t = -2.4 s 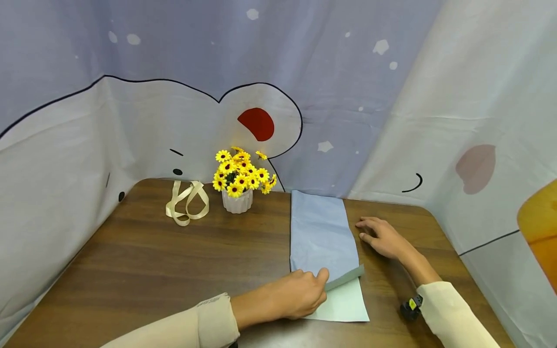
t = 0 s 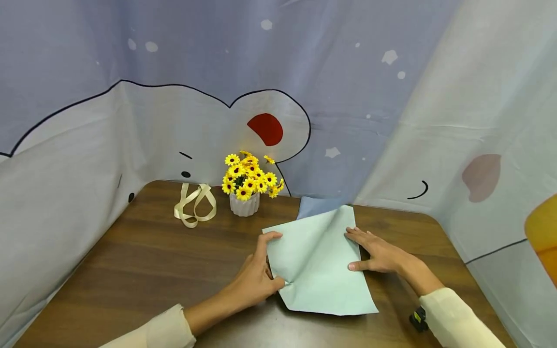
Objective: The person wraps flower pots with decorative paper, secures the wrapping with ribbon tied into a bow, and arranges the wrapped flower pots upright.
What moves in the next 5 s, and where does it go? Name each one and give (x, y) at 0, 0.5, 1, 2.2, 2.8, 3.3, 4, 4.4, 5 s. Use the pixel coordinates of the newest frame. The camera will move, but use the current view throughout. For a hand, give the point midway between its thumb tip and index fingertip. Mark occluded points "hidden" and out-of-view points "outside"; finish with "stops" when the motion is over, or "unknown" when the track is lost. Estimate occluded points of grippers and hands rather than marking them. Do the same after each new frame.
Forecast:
white pot of yellow flowers: (248, 185) (248, 185) (248, 185) (249, 183) (249, 182) (250, 182) (269, 185) (317, 205) (344, 218)
blue and mint wrapping paper: (319, 260) (310, 250) (314, 256) stops
left hand: (282, 256) (273, 271) (269, 284) (240, 199) (247, 196) (246, 198) (269, 198) (308, 215) (332, 227)
right hand: (345, 248) (349, 248) (357, 249) (355, 249) (358, 294) (362, 301) stops

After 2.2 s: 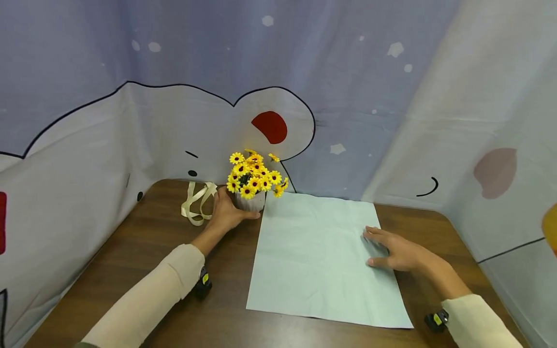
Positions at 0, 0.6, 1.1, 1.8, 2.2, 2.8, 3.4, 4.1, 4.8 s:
white pot of yellow flowers: (253, 182) (254, 181) (254, 181) (273, 184) (322, 203) (349, 217) (353, 218) stops
left hand: (245, 198) (252, 195) (251, 196) (274, 196) (314, 214) (338, 226) (342, 230) stops
right hand: (362, 248) (364, 294) (369, 301) stops

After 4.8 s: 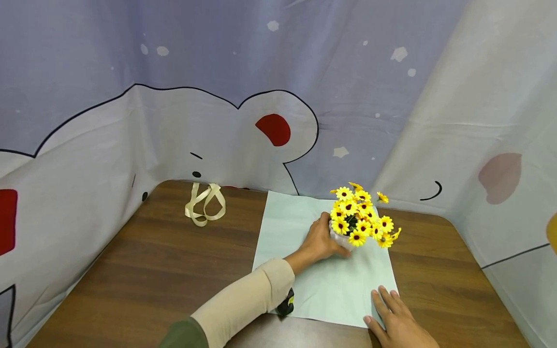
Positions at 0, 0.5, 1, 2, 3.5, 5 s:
white pot of yellow flowers: (357, 222) (361, 220) (377, 229) (382, 239) (378, 238) (375, 243)
left hand: (342, 235) (343, 230) (351, 228) (356, 230) (271, 220) (261, 239)
right hand: (366, 304) (367, 304) (366, 303) (366, 304) (366, 290) (356, 238)

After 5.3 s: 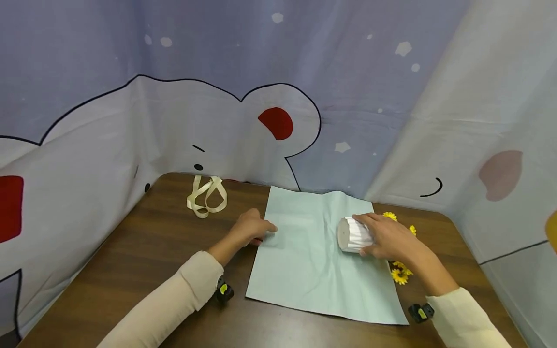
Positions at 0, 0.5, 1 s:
left hand: (268, 227) (262, 222) (275, 203)

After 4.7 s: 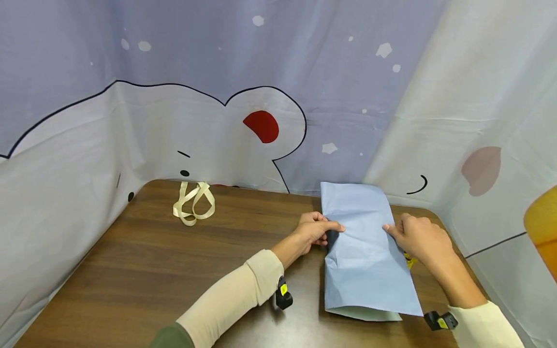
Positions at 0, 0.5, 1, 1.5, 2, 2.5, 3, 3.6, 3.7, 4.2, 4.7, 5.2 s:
white pot of yellow flowers: (409, 259) (409, 259) (402, 246) (387, 215) (370, 206) (369, 207) (364, 207) (328, 195) (320, 194) (289, 192) stops
blue and mint wrapping paper: (366, 248) (361, 249) (359, 249) (363, 244) (357, 236) (352, 235) (349, 235) (316, 225) (308, 222) (282, 221) stops
left hand: (335, 226) (340, 225) (349, 221) (348, 230) (338, 245) (337, 236) (334, 242) (303, 235) (295, 234) (272, 232) (270, 221) (270, 211)
right hand: (390, 232) (346, 238) (347, 241) (345, 248) (349, 243) (357, 241) (356, 243) (324, 229) (317, 228) (291, 227) (295, 224) (299, 215)

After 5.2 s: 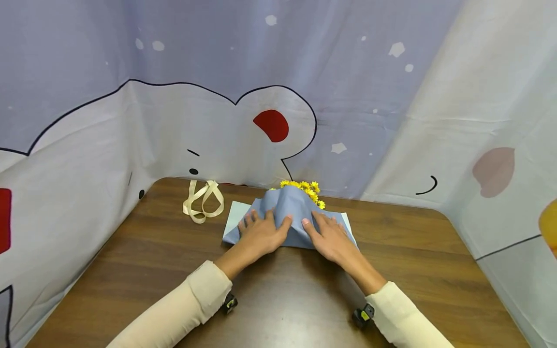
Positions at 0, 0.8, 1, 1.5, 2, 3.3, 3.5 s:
blue and mint wrapping paper: (291, 218) (291, 216) (291, 217) (291, 218) (287, 220) (279, 220) (279, 221)
left hand: (279, 210) (284, 206) (285, 205) (280, 205) (245, 202) (225, 212) (228, 217)
right hand: (308, 214) (299, 205) (295, 198) (295, 200) (292, 209) (286, 213) (286, 212)

